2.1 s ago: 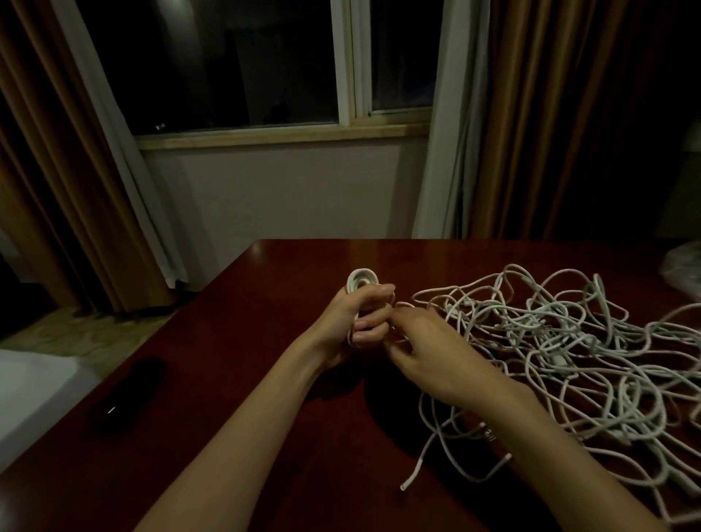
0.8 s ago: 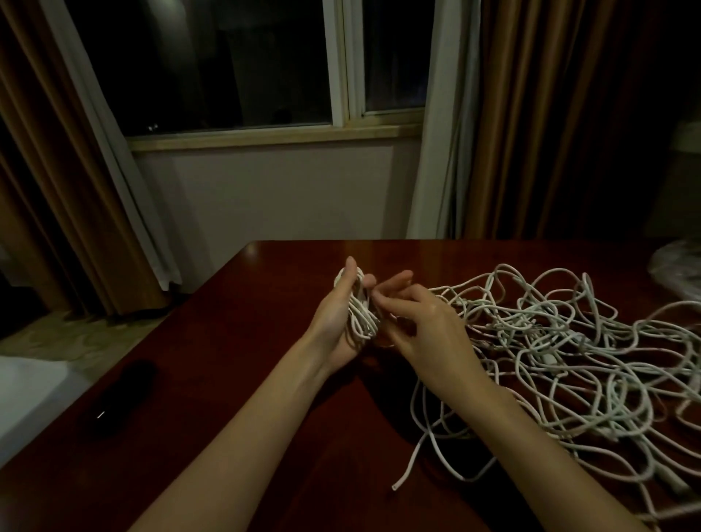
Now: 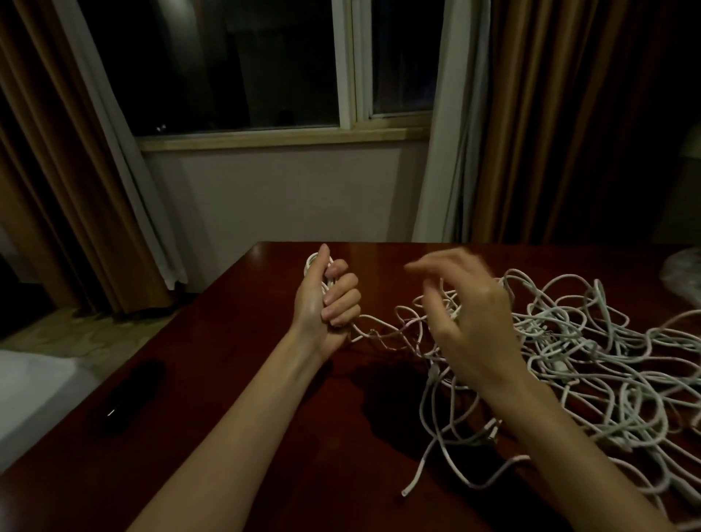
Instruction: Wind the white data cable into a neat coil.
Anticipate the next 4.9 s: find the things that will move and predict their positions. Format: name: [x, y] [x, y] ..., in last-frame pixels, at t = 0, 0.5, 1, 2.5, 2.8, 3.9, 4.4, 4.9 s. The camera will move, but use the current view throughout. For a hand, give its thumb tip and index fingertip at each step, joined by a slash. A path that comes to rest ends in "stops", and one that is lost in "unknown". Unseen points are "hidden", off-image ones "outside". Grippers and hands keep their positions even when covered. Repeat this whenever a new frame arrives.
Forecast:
white data cable: [323, 283] [327, 280] [380, 317] [398, 319] [399, 324] [363, 289] [373, 295] [391, 328]
left hand: [328, 244]/[334, 277] [342, 246]/[343, 281] [391, 262]/[422, 327] [403, 302]/[420, 324] [401, 260]/[423, 324] [387, 265]/[400, 295] [405, 299]/[389, 322] [429, 309]/[420, 340]
right hand: [422, 276]/[405, 264] [366, 331]/[357, 324] [376, 313]/[384, 291] [395, 282]/[398, 311] [399, 283]/[398, 308] [373, 314]/[372, 287] [418, 278]/[407, 253] [390, 286]/[407, 308]

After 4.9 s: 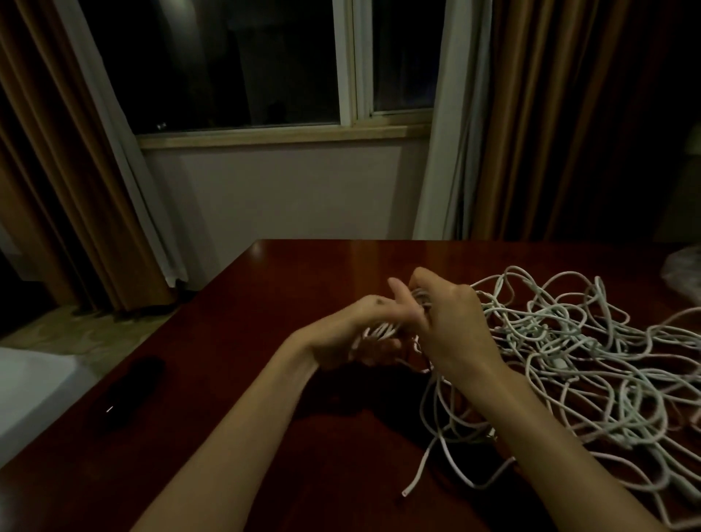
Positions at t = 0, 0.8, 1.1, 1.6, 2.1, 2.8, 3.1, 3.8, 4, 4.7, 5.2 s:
white data cable: [390, 325] [410, 297] [375, 300] [393, 291] [402, 318] [401, 321] [383, 287] [400, 325] [415, 323] [399, 274] [406, 286]
left hand: [429, 305]/[419, 337] [389, 265]/[397, 242] [360, 268]/[368, 248] [368, 264]/[385, 249] [387, 281]/[406, 259] [387, 287]/[404, 275] [370, 273]/[386, 260] [394, 296]/[414, 291] [414, 292]/[427, 289] [396, 277]/[407, 291] [402, 286]/[425, 294]
right hand: [390, 282]/[406, 305] [399, 273]/[394, 295] [353, 314]/[361, 343] [375, 309]/[372, 329] [390, 274]/[389, 297] [385, 276]/[390, 303] [381, 291]/[390, 330] [380, 300]/[388, 305] [405, 294]/[413, 301] [416, 286]/[414, 281] [433, 281]/[426, 275]

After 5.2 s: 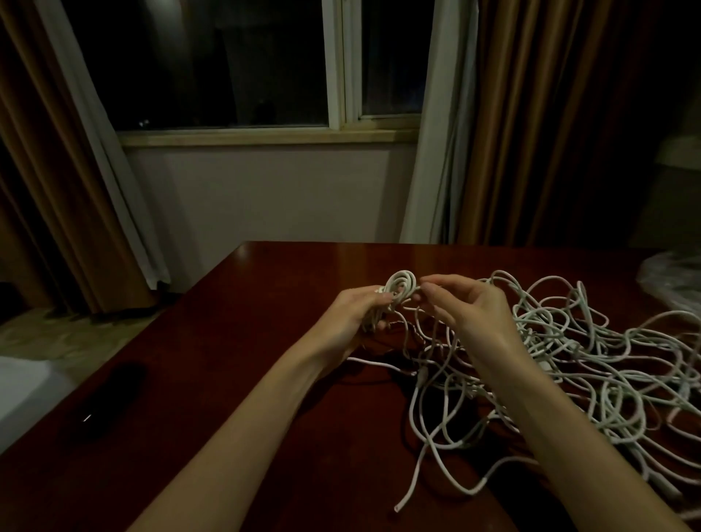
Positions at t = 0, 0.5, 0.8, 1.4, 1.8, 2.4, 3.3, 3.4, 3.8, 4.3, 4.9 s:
white data cable: [396, 290] [395, 293] [409, 292] [413, 295] [404, 294] [396, 287] [323, 326] [292, 335] [134, 394] [121, 414] [127, 411]
left hand: [392, 290]/[415, 298] [398, 299]/[412, 297] [412, 303]/[422, 291] [411, 300]/[421, 303] [410, 295]/[428, 298] [401, 301]/[390, 281] [313, 323]/[315, 315] [287, 329]/[290, 318] [140, 380]/[143, 374] [115, 395]/[128, 385] [303, 337]/[311, 318]
right hand: [424, 286]/[416, 279] [408, 282]/[400, 281] [410, 291]/[411, 282] [414, 301]/[418, 278] [416, 290]/[405, 276] [405, 288]/[406, 272] [332, 327]/[330, 315] [303, 332]/[304, 319] [149, 381]/[157, 376] [139, 400]/[153, 393] [340, 335]/[334, 310]

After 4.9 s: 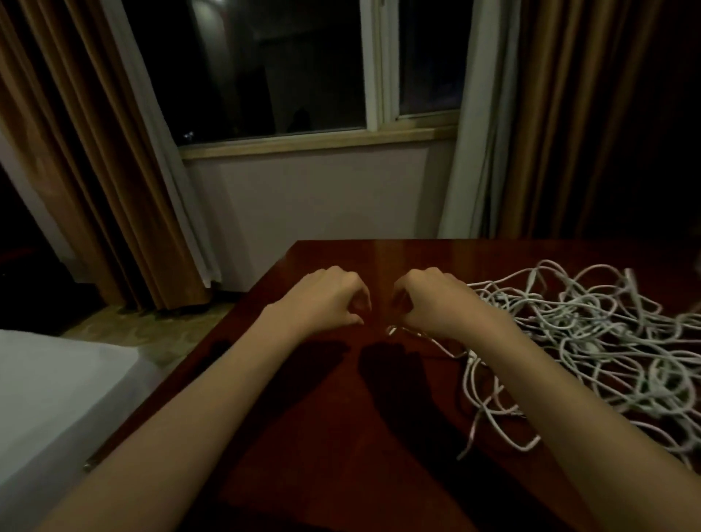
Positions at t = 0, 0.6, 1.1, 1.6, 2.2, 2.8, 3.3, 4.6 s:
white data cable: [436, 343] [442, 330] [410, 298] [423, 294] [391, 307] [407, 294] [414, 289] [403, 293]
left hand: [364, 320]/[369, 305] [433, 328]/[432, 330] [405, 291]/[407, 305] [446, 285]/[458, 288] [380, 265]/[389, 285] [414, 276]/[411, 294] [439, 276]/[437, 295] [420, 274]/[410, 289]
right hand: [396, 318]/[389, 298] [435, 290]/[428, 281] [420, 305]/[425, 325] [435, 294]/[428, 311] [439, 309]/[440, 314] [443, 303]/[446, 304] [433, 296]/[422, 302] [443, 291]/[440, 296]

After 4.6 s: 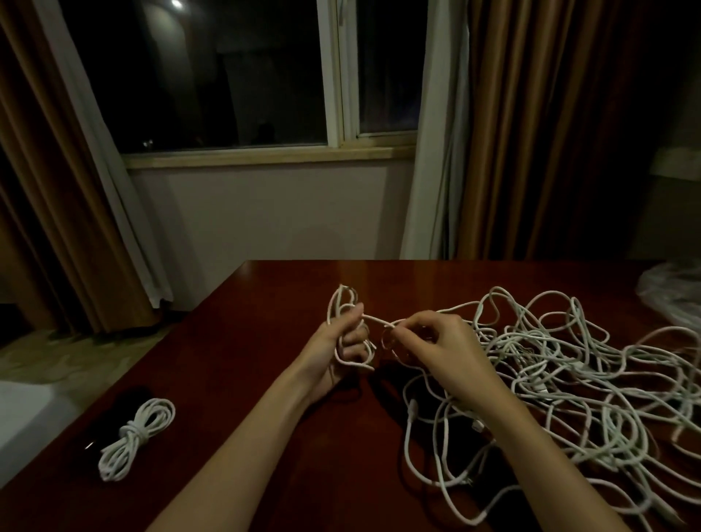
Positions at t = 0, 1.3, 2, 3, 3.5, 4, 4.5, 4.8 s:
white data cable: [349, 327] [350, 322] [300, 315] [287, 317] [364, 342] [347, 323] [330, 317] [301, 308]
left hand: [367, 306]/[356, 323] [358, 303]/[367, 299] [312, 279]/[311, 289] [286, 275]/[291, 289] [399, 343]/[399, 351] [374, 308]/[375, 310] [354, 302]/[343, 306] [332, 292]/[319, 299]
right hand: [392, 325]/[389, 330] [385, 344]/[388, 334] [374, 359]/[369, 348] [370, 369]/[368, 368] [385, 329]/[400, 335] [388, 341]/[379, 336] [399, 343]/[392, 338] [398, 333]/[391, 334]

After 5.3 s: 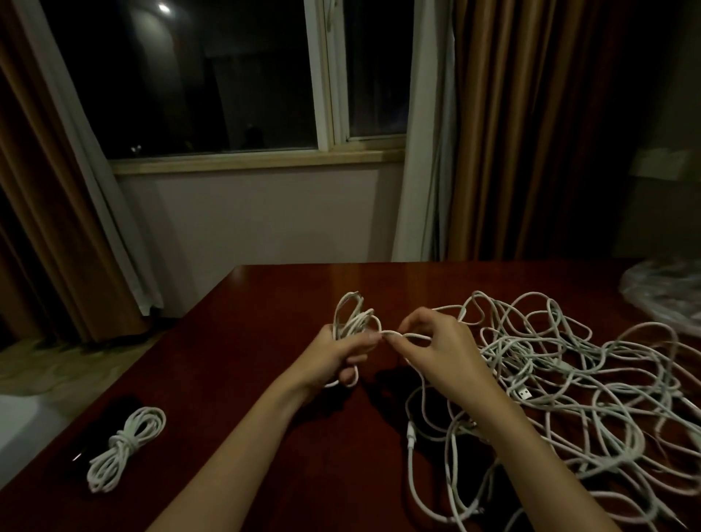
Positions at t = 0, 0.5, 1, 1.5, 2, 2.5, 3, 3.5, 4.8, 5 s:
white data cable: [353, 329] [348, 328] [322, 320] [359, 338] [312, 318] [340, 347] [355, 370] [352, 381] [365, 370] [361, 364]
left hand: [382, 334]/[382, 343] [376, 317]/[385, 319] [349, 301]/[343, 311] [395, 346]/[393, 345] [332, 294]/[336, 303] [327, 282]/[293, 269] [372, 294]/[402, 298] [325, 279]/[332, 300] [379, 312]/[391, 349] [370, 306]/[366, 345]
right hand: [387, 331]/[396, 333] [389, 330]/[378, 330] [373, 348]/[373, 359] [385, 326]/[387, 333] [378, 343]/[377, 340] [409, 298]/[403, 288] [374, 314]/[364, 312] [352, 348]/[342, 349] [372, 337]/[379, 329] [382, 325]/[384, 318]

